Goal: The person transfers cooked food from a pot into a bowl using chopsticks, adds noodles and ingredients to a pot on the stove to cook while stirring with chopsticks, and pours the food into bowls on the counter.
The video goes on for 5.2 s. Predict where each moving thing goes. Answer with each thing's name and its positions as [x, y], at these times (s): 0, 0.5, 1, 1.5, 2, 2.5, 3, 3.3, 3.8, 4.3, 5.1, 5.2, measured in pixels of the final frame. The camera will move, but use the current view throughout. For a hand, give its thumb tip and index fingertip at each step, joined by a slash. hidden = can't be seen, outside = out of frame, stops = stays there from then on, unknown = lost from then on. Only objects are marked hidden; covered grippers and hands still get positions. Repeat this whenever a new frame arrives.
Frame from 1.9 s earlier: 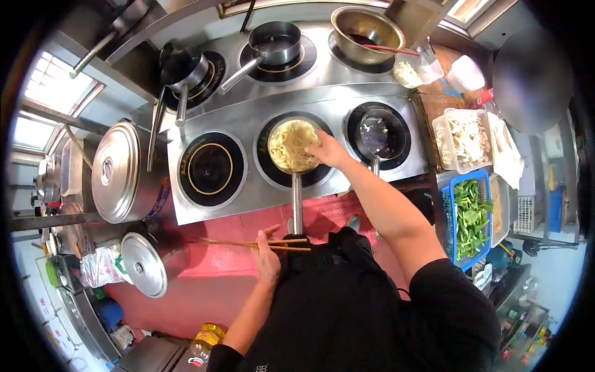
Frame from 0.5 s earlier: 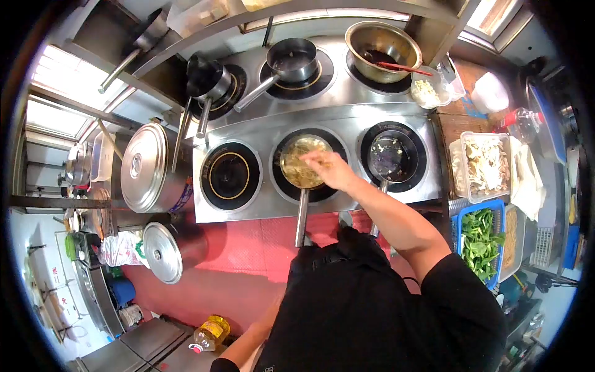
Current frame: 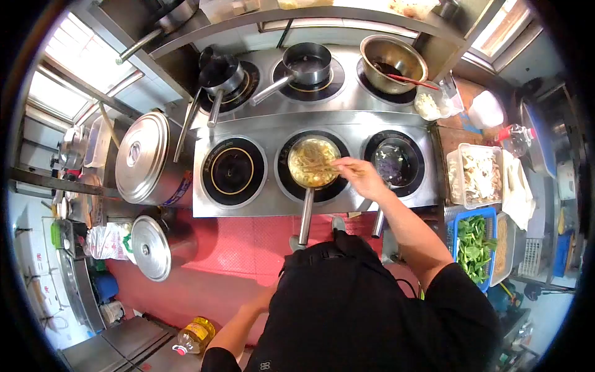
pair of long wooden chopsticks: [329, 167] [341, 173] [326, 172] [328, 146] [333, 156] [351, 163] [345, 152] [336, 160] [341, 169] [343, 164] [337, 152] [346, 157]
left hand: [291, 299]/[288, 277] [286, 304]/[283, 279] [285, 302]/[284, 283] [295, 304]/[285, 280] [293, 300]/[284, 282] [290, 303]/[285, 286] [293, 302]/[285, 281] [294, 301]/[287, 283] [290, 303]/[283, 284] [290, 302]/[287, 292] [291, 298]/[288, 282] [292, 301]/[286, 283]
right hand: [340, 168]/[334, 165] [353, 169]/[346, 165] [331, 174]/[324, 171] [335, 146]/[331, 140] [339, 155]/[332, 150] [366, 160]/[360, 156] [355, 150]/[349, 143] [348, 160]/[342, 155] [347, 165]/[340, 163] [355, 163]/[350, 155] [347, 153]/[343, 147] [361, 158]/[357, 152]

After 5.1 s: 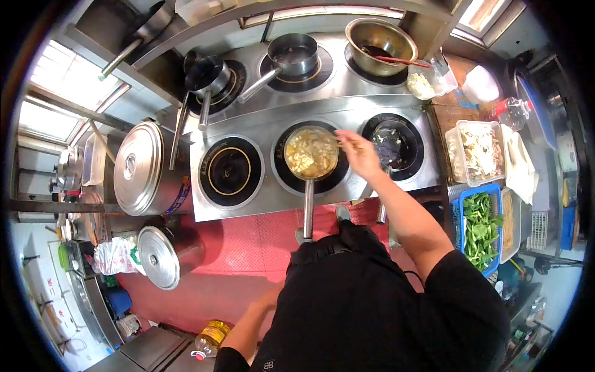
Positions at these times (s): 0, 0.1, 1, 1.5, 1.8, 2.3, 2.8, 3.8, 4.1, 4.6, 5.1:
pair of long wooden chopsticks: [332, 140] [343, 145] [329, 132] [330, 146] [343, 159] [347, 153] [335, 135] [319, 159] [342, 157] [336, 155] [350, 135]
left hand: [301, 294]/[296, 277] [302, 297]/[295, 279] [300, 293]/[295, 280] [301, 298]/[293, 278] [303, 296]/[295, 279] [303, 296]/[296, 281] [303, 297]/[295, 281] [299, 299]/[294, 277] [305, 296]/[297, 282] [309, 291]/[304, 274] [329, 292]/[321, 273]
right hand: [343, 141]/[338, 135] [358, 144]/[352, 138] [336, 133]/[331, 126] [341, 143]/[335, 135] [355, 152]/[347, 147] [359, 152]/[352, 145] [348, 131]/[341, 123] [323, 161]/[318, 156] [355, 156]/[350, 150] [348, 157]/[342, 150] [361, 136]/[355, 131]

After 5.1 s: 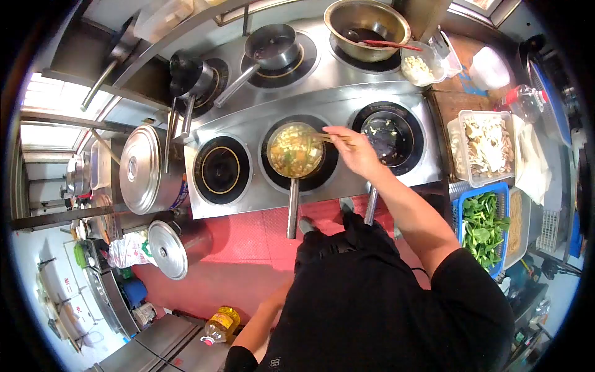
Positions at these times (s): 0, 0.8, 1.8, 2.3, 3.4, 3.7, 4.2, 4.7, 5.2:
pair of long wooden chopsticks: [322, 138] [316, 134] [331, 229] [408, 223] [433, 228] [428, 229] [387, 229] [281, 236] [240, 246]
handful of thin tan noodles: hidden hidden hidden [519, 246] [541, 244] [523, 247] [551, 236] [440, 137] [279, 160]
left hand: [308, 294]/[305, 274] [288, 290]/[286, 269] [331, 219]/[351, 204] [414, 213]/[420, 210] [438, 220]/[440, 217] [433, 219]/[438, 217] [392, 218]/[403, 216] [281, 227]/[300, 220] [240, 236]/[257, 229]
right hand: [334, 138]/[328, 132] [328, 132]/[322, 125] [369, 223]/[353, 223] [518, 245]/[517, 243] [541, 246]/[539, 247] [525, 245]/[522, 248] [548, 233]/[544, 234] [447, 134]/[443, 142] [300, 177]/[303, 180]

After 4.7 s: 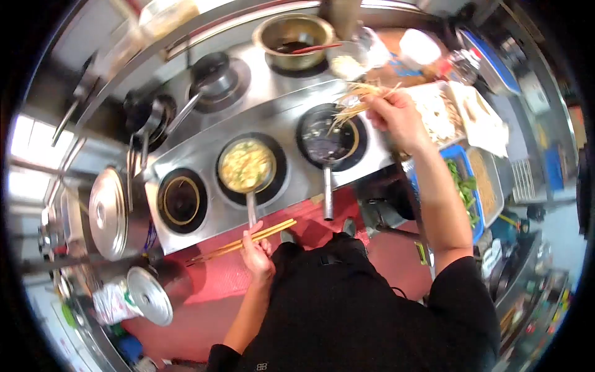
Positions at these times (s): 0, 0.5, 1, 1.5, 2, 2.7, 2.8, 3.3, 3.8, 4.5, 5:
pair of long wooden chopsticks: [244, 243] [208, 264] [236, 230] [256, 172] [267, 159] [261, 168] [256, 159] [259, 169] [259, 148] [252, 179] [254, 155]
handful of thin tan noodles: [359, 100] [229, 173] [229, 173] hidden hidden hidden hidden hidden hidden hidden hidden
left hand: [241, 233]/[258, 223] [206, 253]/[221, 243] [230, 225]/[249, 214] [272, 308]/[263, 297] [271, 312]/[261, 293] [258, 313]/[249, 293] [257, 312]/[247, 291] [258, 313]/[247, 294] [254, 311]/[254, 306] [259, 314]/[249, 294] [257, 313]/[249, 294]
right hand: [368, 98]/[367, 107] [251, 184]/[255, 188] [253, 209]/[246, 220] [267, 170]/[263, 168] [275, 152]/[275, 151] [267, 161]/[264, 162] [264, 150]/[260, 151] [267, 164]/[263, 164] [267, 139]/[262, 136] [261, 169]/[255, 169] [265, 151]/[261, 148]

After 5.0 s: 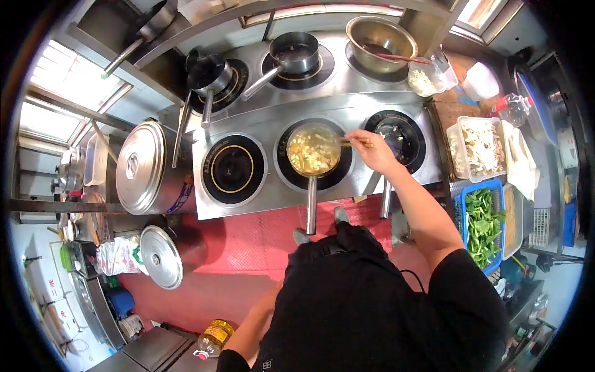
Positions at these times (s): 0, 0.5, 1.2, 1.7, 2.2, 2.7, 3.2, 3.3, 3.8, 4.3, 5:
pair of long wooden chopsticks: [341, 142] [334, 151] [346, 151] [337, 138] [335, 148] [316, 154] [341, 150] [340, 138] [344, 145] [334, 161] [341, 146]
right hand: [353, 141]/[348, 137] [344, 149]/[337, 146] [354, 142]/[348, 143] [345, 138]/[340, 134] [341, 145]/[335, 140] [324, 156]/[318, 153] [349, 145]/[343, 141] [347, 136]/[341, 131] [352, 141]/[344, 138] [347, 155]/[340, 152] [351, 141]/[344, 138]

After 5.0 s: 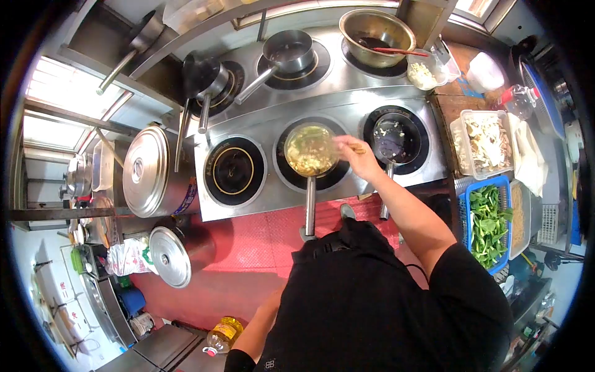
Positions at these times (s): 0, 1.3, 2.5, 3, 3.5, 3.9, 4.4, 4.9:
long-handled steel saucepan of soup: [311, 150] [311, 150] [316, 152] [316, 152] [322, 157] [321, 154] [317, 154] [313, 154]
pair of long wooden chopsticks: [335, 147] [311, 165] [362, 204] [361, 241] [328, 211] [336, 205] [346, 220] [329, 299]
left hand: [301, 297]/[294, 277] [263, 296]/[265, 272] [317, 213]/[316, 217] [323, 211]/[325, 209] [322, 211]/[330, 210] [320, 210]/[327, 209] [319, 205]/[325, 206] [316, 206]/[303, 206]
right hand: [345, 142]/[339, 138] [323, 168]/[319, 163] [386, 213]/[378, 207] [377, 246]/[371, 245] [347, 203]/[350, 197] [346, 195]/[349, 191] [363, 215]/[357, 214] [335, 311]/[332, 305]

